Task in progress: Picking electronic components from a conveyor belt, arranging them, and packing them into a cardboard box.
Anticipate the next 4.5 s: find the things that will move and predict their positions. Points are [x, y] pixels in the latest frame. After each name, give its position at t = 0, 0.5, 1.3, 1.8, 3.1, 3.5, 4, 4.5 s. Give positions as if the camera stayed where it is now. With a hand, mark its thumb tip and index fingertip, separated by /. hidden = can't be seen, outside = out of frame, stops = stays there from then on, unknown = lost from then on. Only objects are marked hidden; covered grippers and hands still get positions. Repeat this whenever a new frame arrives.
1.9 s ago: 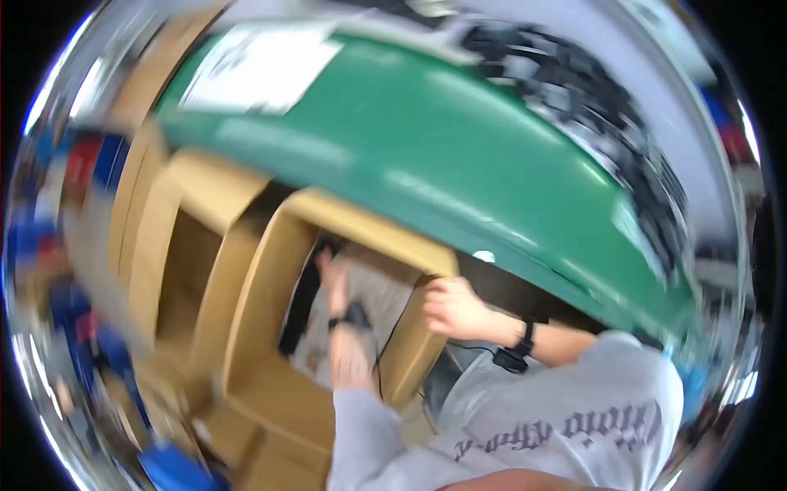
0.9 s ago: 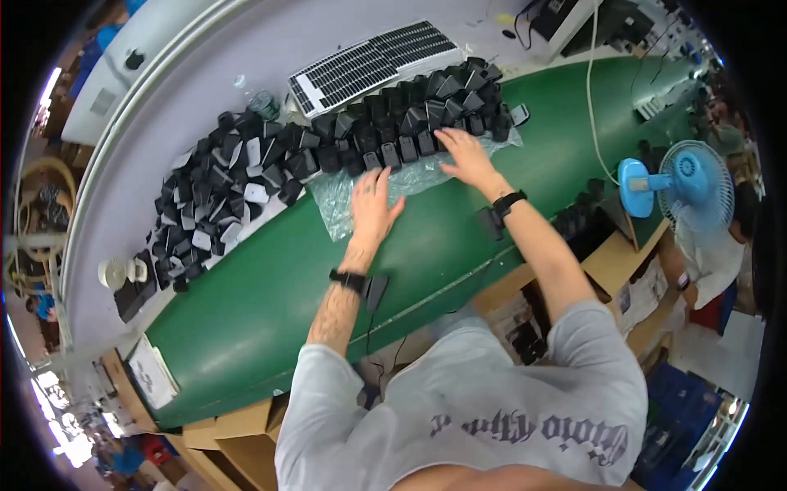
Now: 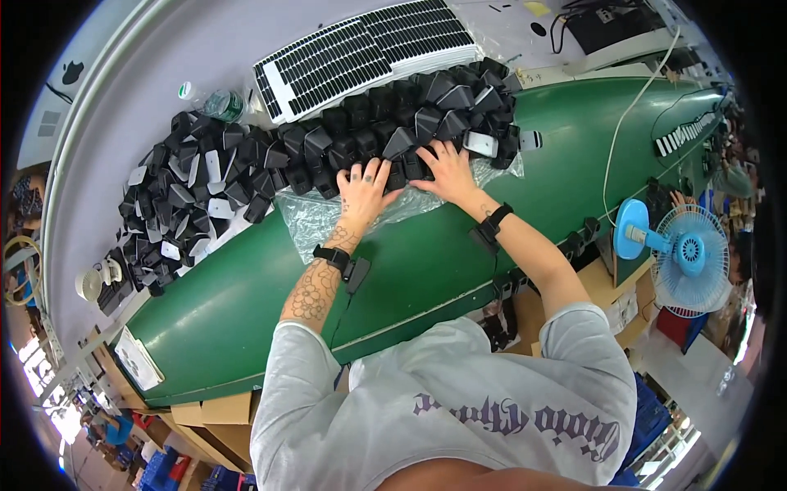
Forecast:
bunch of black plastic components: [375, 174] [381, 188] [383, 258] [371, 265] [375, 266] [359, 271] [367, 265] [373, 254]
bunch of black plastic components: [428, 163] [432, 179] [433, 248] [443, 247] [445, 240] [401, 261] [404, 251] [413, 244]
black plastic component: hidden hidden hidden [420, 243] [420, 243] [385, 258] [386, 257] [397, 265]
left hand: [396, 190]/[385, 160] [393, 204]/[388, 174] [389, 275]/[387, 244] [363, 282]/[354, 249] [384, 279]/[379, 251] [367, 291]/[357, 254] [385, 275]/[375, 241] [382, 264]/[366, 236]
right hand: [416, 184]/[419, 149] [425, 201]/[418, 167] [431, 267]/[426, 238] [465, 254]/[452, 232] [441, 257]/[443, 220] [402, 279]/[390, 245] [406, 267]/[388, 240] [401, 267]/[411, 232]

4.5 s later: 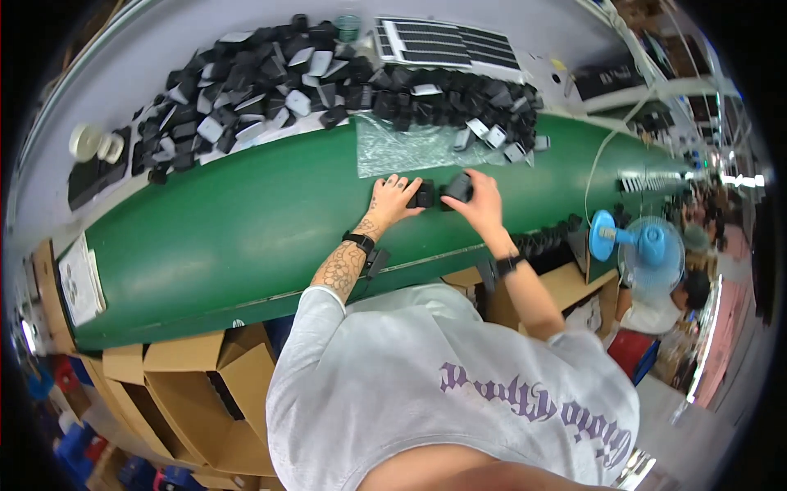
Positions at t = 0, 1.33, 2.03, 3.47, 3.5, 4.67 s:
bunch of black plastic components: [418, 194] [246, 399] [248, 397] [245, 395] [248, 404] hidden
bunch of black plastic components: [459, 189] [239, 374] [245, 370] [216, 426] [216, 426] hidden
left hand: [419, 208]/[417, 177] [252, 393]/[238, 397] [256, 391]/[240, 393] [254, 397]/[244, 401] [255, 403]/[248, 405] unknown
right hand: [449, 202]/[466, 174] [245, 389]/[228, 389] [249, 384]/[233, 387] [121, 438]/[121, 445] [110, 436]/[108, 441] outside

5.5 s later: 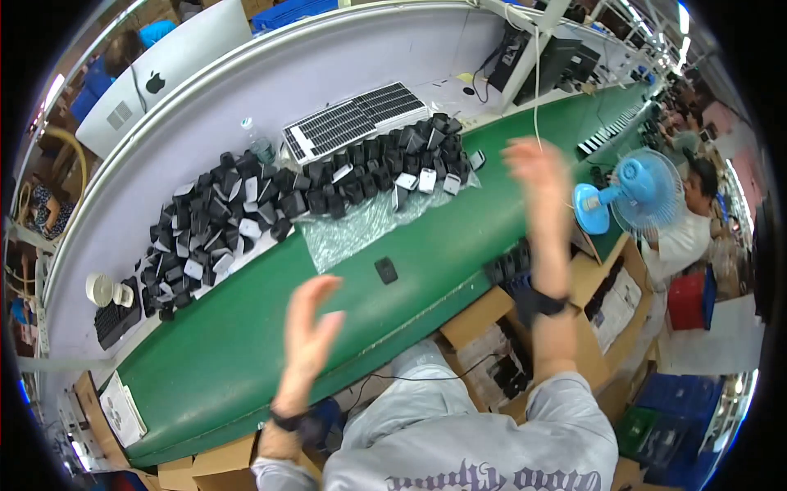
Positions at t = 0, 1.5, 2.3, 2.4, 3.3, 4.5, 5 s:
bunch of black plastic components: hidden [395, 267] [409, 259] [410, 264] [411, 266] [410, 243] [418, 258]
left hand: [344, 318]/[322, 274] [368, 294]/[356, 276] [397, 284]/[382, 252] [393, 290]/[378, 257] [391, 290]/[374, 259] [386, 278]/[361, 254] [378, 294]/[373, 259]
right hand: [523, 163]/[520, 147] [393, 270]/[399, 250] [398, 255]/[402, 242] [406, 238]/[409, 225] [419, 275]/[405, 242] [400, 254]/[401, 220] [418, 269]/[402, 241]

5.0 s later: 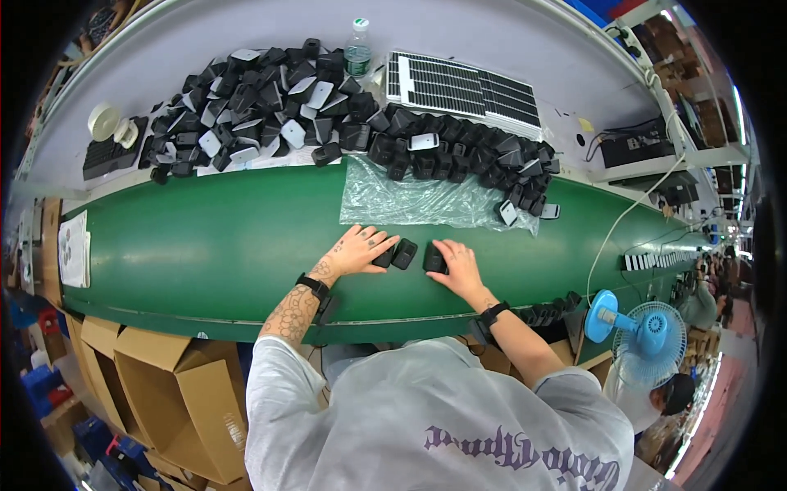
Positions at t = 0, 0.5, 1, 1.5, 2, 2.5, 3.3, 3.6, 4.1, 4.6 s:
black plastic component: [403, 253] [412, 256] [401, 219] [159, 443] [175, 377] [197, 354] [187, 356] [187, 356] hidden hidden
black plastic component: [385, 254] [399, 254] [386, 227] [167, 453] [179, 382] [200, 361] [191, 363] [191, 363] hidden hidden
bunch of black plastic components: [435, 258] [427, 262] [443, 259] [380, 226] [194, 336] [226, 317] [202, 328] [200, 325] hidden hidden
left hand: [381, 274]/[398, 240] [407, 271]/[420, 237] [407, 239]/[390, 203] [179, 447]/[150, 442] [185, 377]/[174, 374] [209, 355]/[194, 352] [225, 379]/[217, 370] [219, 365]/[210, 357] [163, 365]/[163, 362] [367, 240]/[365, 215]
right hand: [432, 275]/[436, 241] [420, 275]/[424, 241] [429, 272]/[436, 239] [348, 269]/[343, 227] [181, 369]/[168, 355] [206, 344]/[190, 341] [168, 354]/[166, 349] [164, 371]/[161, 368] [438, 329]/[435, 323] [455, 197]/[470, 169]

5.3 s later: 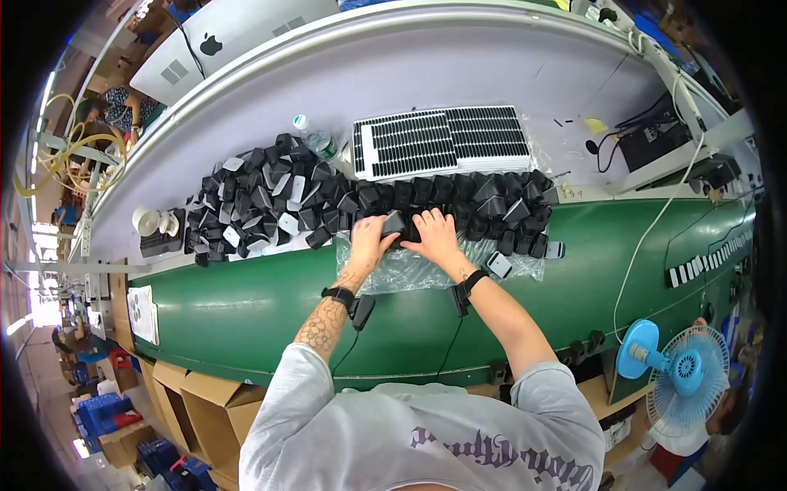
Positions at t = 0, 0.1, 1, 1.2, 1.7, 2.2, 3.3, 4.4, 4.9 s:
bunch of black plastic components: hidden hidden [383, 225] [382, 237] [370, 300] [368, 305] [368, 305] [338, 302] [352, 307]
black plastic component: [393, 223] [379, 234] [388, 301] [388, 301] [388, 301] [388, 301] [388, 301] [368, 301] [381, 308]
bunch of black plastic components: [424, 222] [429, 225] [431, 296] [431, 313] stops
bunch of black plastic components: hidden hidden [404, 228] [403, 237] [458, 311] hidden [493, 325] stops
black plastic component: hidden hidden hidden hidden [417, 230] [437, 262] hidden [417, 304] [417, 304]
left hand: [398, 236]/[388, 216] [384, 243]/[370, 229] [385, 253]/[393, 224] [382, 255]/[384, 225] [370, 318]/[373, 288] [373, 246]/[371, 215] [340, 306]/[324, 281] [332, 315]/[323, 283] [359, 321]/[356, 288]
right hand: [408, 245]/[420, 220] [409, 247]/[423, 223] [404, 246]/[395, 220] [405, 252]/[405, 222] [446, 311]/[456, 284] [421, 269]/[436, 253] [354, 208]/[354, 185] [370, 313]/[369, 286] [376, 321]/[363, 292]

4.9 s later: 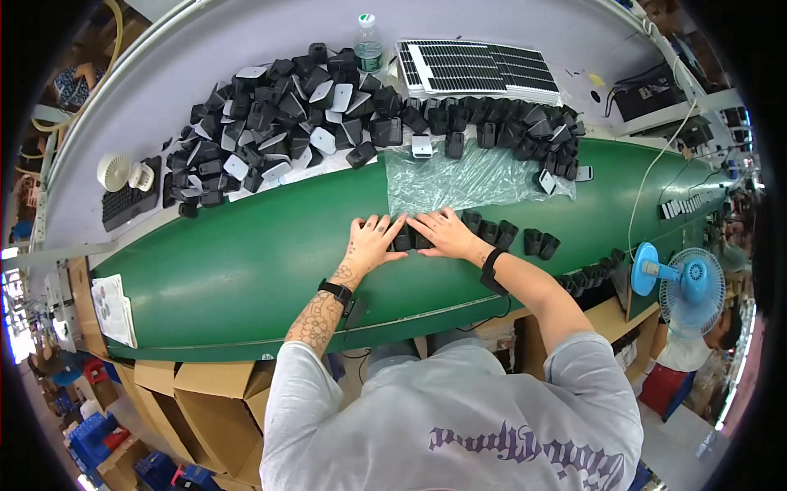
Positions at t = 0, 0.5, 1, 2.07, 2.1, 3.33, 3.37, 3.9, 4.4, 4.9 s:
bunch of black plastic components: [391, 238] [382, 241] [355, 218] [286, 417] [289, 416] [297, 426] [298, 427] [302, 423] [304, 420] hidden
black plastic component: [422, 237] [420, 251] [417, 243] [272, 409] [277, 407] [286, 409] [287, 409] [285, 412] [287, 409] hidden
left hand: [402, 254]/[400, 213] [381, 260]/[382, 224] [372, 232]/[340, 211] [292, 419]/[279, 423] [295, 418]/[281, 421] [301, 425]/[290, 435] [301, 426]/[292, 435] [302, 427]/[300, 435] [312, 418]/[314, 418] [324, 420]/[329, 419]
right hand: [419, 251]/[408, 217] [416, 266]/[406, 232] [415, 257]/[420, 216] [278, 416]/[261, 413] [284, 413]/[267, 411] [295, 408]/[275, 413] [295, 407]/[275, 412] [289, 410]/[273, 411] [288, 399]/[271, 398] [261, 431]/[253, 422]

